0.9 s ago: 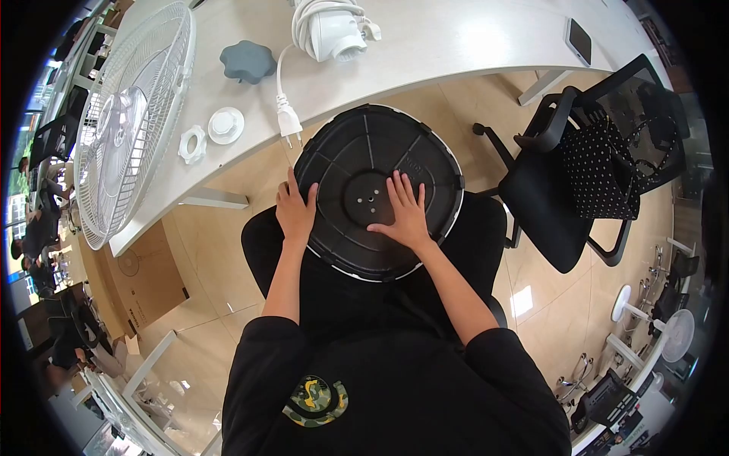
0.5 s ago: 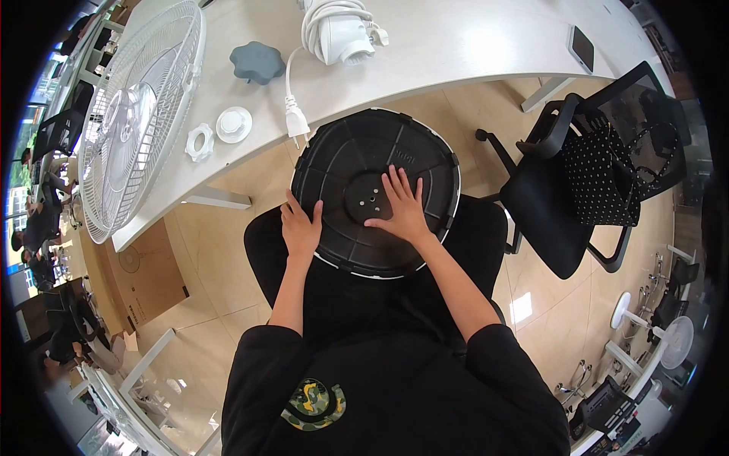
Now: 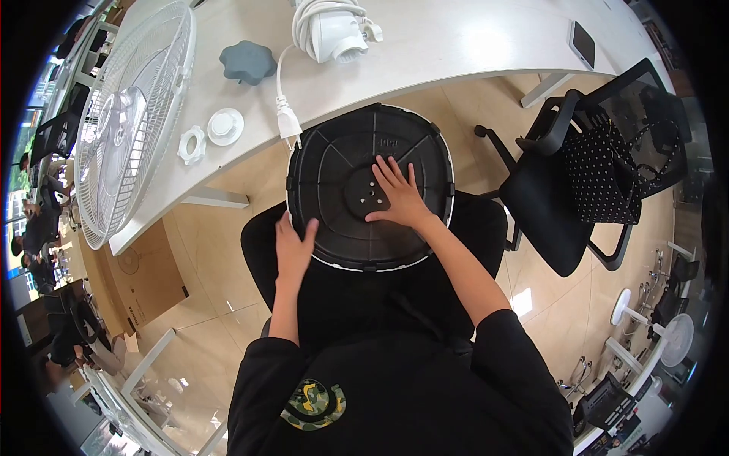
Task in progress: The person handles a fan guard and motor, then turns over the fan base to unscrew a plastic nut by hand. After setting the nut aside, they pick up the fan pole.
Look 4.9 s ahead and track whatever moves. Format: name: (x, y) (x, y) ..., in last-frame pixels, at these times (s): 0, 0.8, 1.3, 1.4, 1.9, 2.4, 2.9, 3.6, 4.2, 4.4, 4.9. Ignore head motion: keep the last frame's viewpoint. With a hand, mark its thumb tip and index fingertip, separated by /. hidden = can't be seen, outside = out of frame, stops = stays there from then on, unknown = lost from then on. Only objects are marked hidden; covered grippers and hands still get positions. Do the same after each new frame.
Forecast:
round black fan base: (370, 188) (370, 195) (370, 196) (370, 196) (370, 198) (368, 205) (367, 204) hidden hidden hidden (373, 207)
gray star-shaped plastic nut: (247, 62) (247, 62) (247, 62) (247, 62) (247, 62) (247, 62) (247, 62) (247, 62) (282, 114) (301, 143) (369, 243)
left hand: (316, 222)/(285, 209) (354, 197)/(353, 177) (356, 204)/(349, 184) unknown

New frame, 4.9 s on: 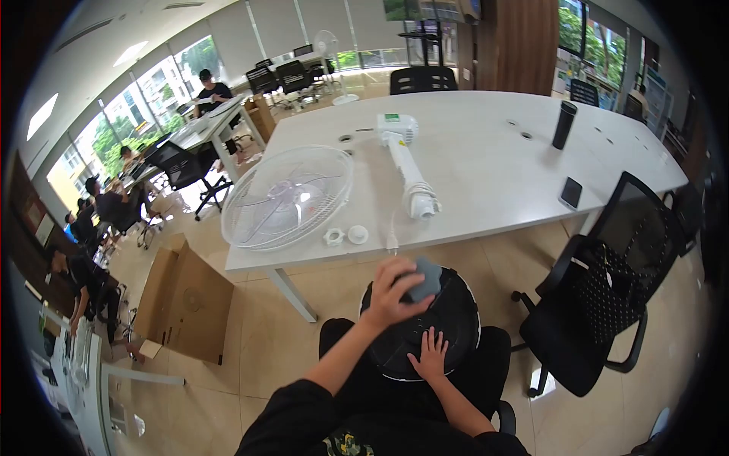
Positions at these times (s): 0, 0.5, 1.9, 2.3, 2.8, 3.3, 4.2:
gray star-shaped plastic nut: (423, 279) (401, 331) (424, 323) (419, 321) stops
left hand: (429, 293)/(421, 277) (406, 331)/(398, 323) (423, 334)/(424, 311) (415, 344)/(402, 320) (416, 347)/(401, 320) unknown
right hand: (408, 355)/(427, 332) (410, 355)/(428, 331) (409, 355)/(425, 332) (411, 355)/(426, 332) (419, 343)/(430, 327) (420, 335)/(426, 320) (420, 335)/(430, 319)

